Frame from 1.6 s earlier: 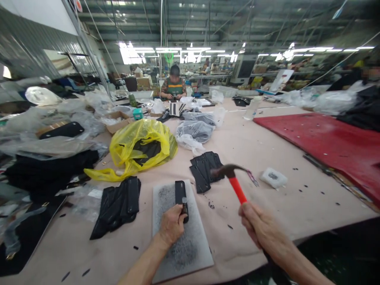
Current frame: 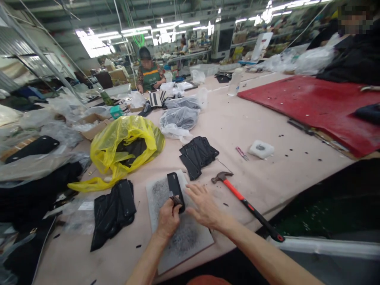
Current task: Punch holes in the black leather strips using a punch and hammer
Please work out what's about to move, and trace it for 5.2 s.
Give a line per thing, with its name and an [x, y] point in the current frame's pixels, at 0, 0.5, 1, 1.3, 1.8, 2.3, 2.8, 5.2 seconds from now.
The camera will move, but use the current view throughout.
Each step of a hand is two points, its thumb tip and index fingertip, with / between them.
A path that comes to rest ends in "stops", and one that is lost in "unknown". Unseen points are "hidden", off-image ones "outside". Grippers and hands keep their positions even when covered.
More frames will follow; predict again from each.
metal hole punch: [176, 200] [152, 197] [160, 203] [160, 197] [166, 196] [167, 195] [159, 195] outside
black leather strip: [175, 191] [176, 193] [175, 193] [175, 193] [176, 193] [176, 193] [177, 192] [128, 200]
left hand: [177, 205]/[180, 198] [163, 199]/[164, 197] [167, 207]/[170, 202] [168, 201]/[171, 197] [169, 201]/[173, 195] [170, 201]/[173, 195] [167, 199]/[170, 195] outside
right hand: [191, 208]/[185, 191] [186, 215]/[179, 197] [182, 210]/[180, 207] [183, 211]/[180, 209] [183, 210]/[180, 211] [183, 211]/[180, 210] [180, 205]/[179, 203] [184, 203]/[182, 193]

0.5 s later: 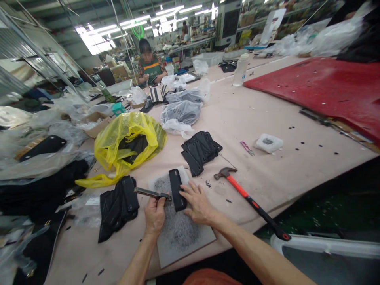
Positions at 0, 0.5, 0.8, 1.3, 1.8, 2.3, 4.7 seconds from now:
metal hole punch: [153, 194] [161, 199] [160, 193] [167, 192] [168, 192] [160, 192] outside
black leather strip: [177, 189] [176, 189] [176, 189] [177, 189] [177, 189] [178, 188] [131, 196]
left hand: [163, 196]/[165, 194] [167, 203]/[171, 198] [168, 198]/[172, 194] [170, 197]/[173, 191] [170, 197]/[174, 192] [168, 195]/[171, 192] outside
right hand: [187, 212]/[179, 193] [182, 206]/[180, 203] [184, 207]/[180, 206] [184, 206]/[181, 207] [184, 207]/[181, 207] [181, 201]/[179, 200] [182, 201]/[181, 190]

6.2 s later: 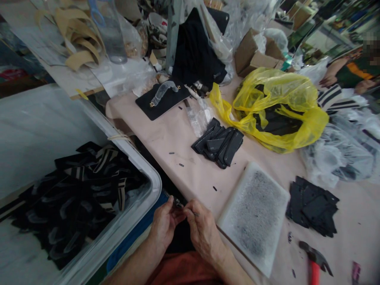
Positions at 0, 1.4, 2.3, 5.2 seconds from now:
metal hole punch: [177, 205] [179, 199] [184, 207] outside
thin metal pin: [183, 208] [191, 211] [195, 216] [301, 229]
left hand: [174, 197]/[177, 202] [184, 201]/[184, 201] [179, 202]/[184, 201] unknown
right hand: [188, 210]/[185, 216] [199, 221]/[192, 221] [211, 229]/[204, 228] outside

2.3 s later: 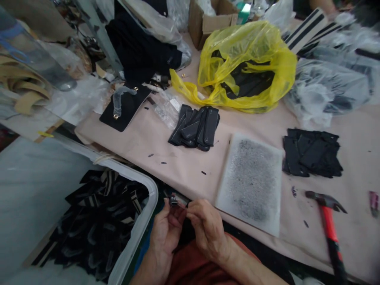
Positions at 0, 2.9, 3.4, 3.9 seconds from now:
metal hole punch: [175, 203] outside outside outside
thin metal pin: [185, 208] [303, 180] stops
right hand: [194, 216]/[186, 219] outside outside outside

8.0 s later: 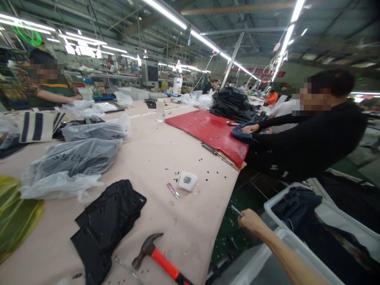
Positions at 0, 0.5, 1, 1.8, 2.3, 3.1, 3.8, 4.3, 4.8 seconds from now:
metal hole punch: [237, 211] [250, 228] [231, 248] hidden hidden hidden hidden hidden hidden
right hand: [239, 224]/[241, 221] [236, 213]/[237, 218] [222, 229]/[224, 238] unknown

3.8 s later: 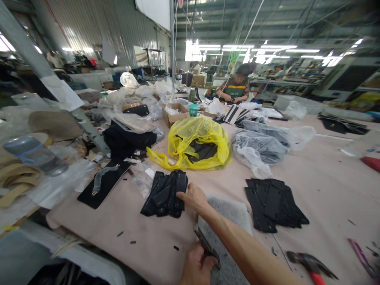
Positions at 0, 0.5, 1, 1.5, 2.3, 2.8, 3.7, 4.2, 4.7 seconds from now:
metal hole punch: [207, 245] [210, 249] [207, 246] [206, 245] [206, 243] [205, 242] [204, 236] [203, 233] [209, 219]
pile of black leather strips: [164, 195] [164, 193] [179, 196] [182, 199] stops
black leather strip: hidden hidden hidden hidden hidden hidden [252, 247] [270, 214] [230, 203]
black leather strip: hidden hidden hidden hidden hidden hidden [262, 234] [278, 276] [218, 243]
left hand: [214, 261]/[217, 256] [217, 261]/[218, 252] [213, 257]/[214, 250] [212, 256]/[213, 249] [211, 256]/[214, 251] [213, 255]/[214, 249] [217, 251]/[212, 248] [219, 247]/[211, 245] [221, 231]/[220, 227]
right hand: [179, 194]/[186, 190] [157, 201]/[152, 187] [167, 219]/[161, 204] [196, 197]/[186, 186] [201, 186]/[196, 184] [206, 185]/[204, 184] [257, 251]/[256, 238] [270, 214]/[267, 215] [229, 197]/[229, 202]

